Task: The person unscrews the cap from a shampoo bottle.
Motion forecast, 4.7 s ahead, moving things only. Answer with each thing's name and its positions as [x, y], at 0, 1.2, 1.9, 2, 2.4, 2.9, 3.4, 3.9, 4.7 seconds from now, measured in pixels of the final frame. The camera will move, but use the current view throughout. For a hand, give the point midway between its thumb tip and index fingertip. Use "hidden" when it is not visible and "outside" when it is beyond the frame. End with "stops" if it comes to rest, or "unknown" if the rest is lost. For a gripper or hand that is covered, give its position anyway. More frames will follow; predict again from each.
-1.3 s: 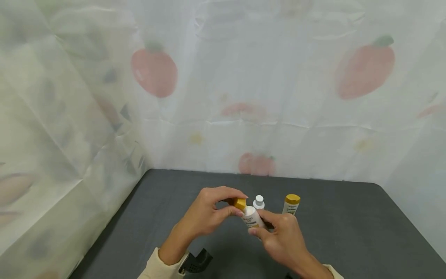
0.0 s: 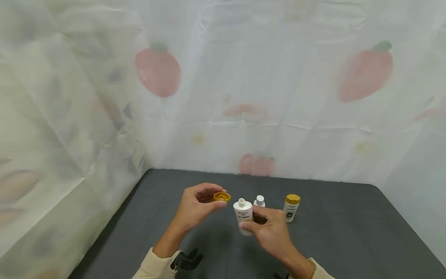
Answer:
white shampoo bottle: [245, 218] [233, 207] [229, 201] [228, 200] [227, 198] [225, 198] [223, 199] stops
yellow bottle cap: [222, 197] [203, 197] [201, 197] [201, 197] [201, 197] [203, 197] [203, 198] stops
left hand: [220, 199] [200, 199] [198, 199] [197, 198] [198, 199] [199, 200] [200, 200] stops
right hand: [234, 220] [224, 207] [220, 200] [220, 199] [218, 197] [216, 198] [215, 199] [214, 199] [214, 203]

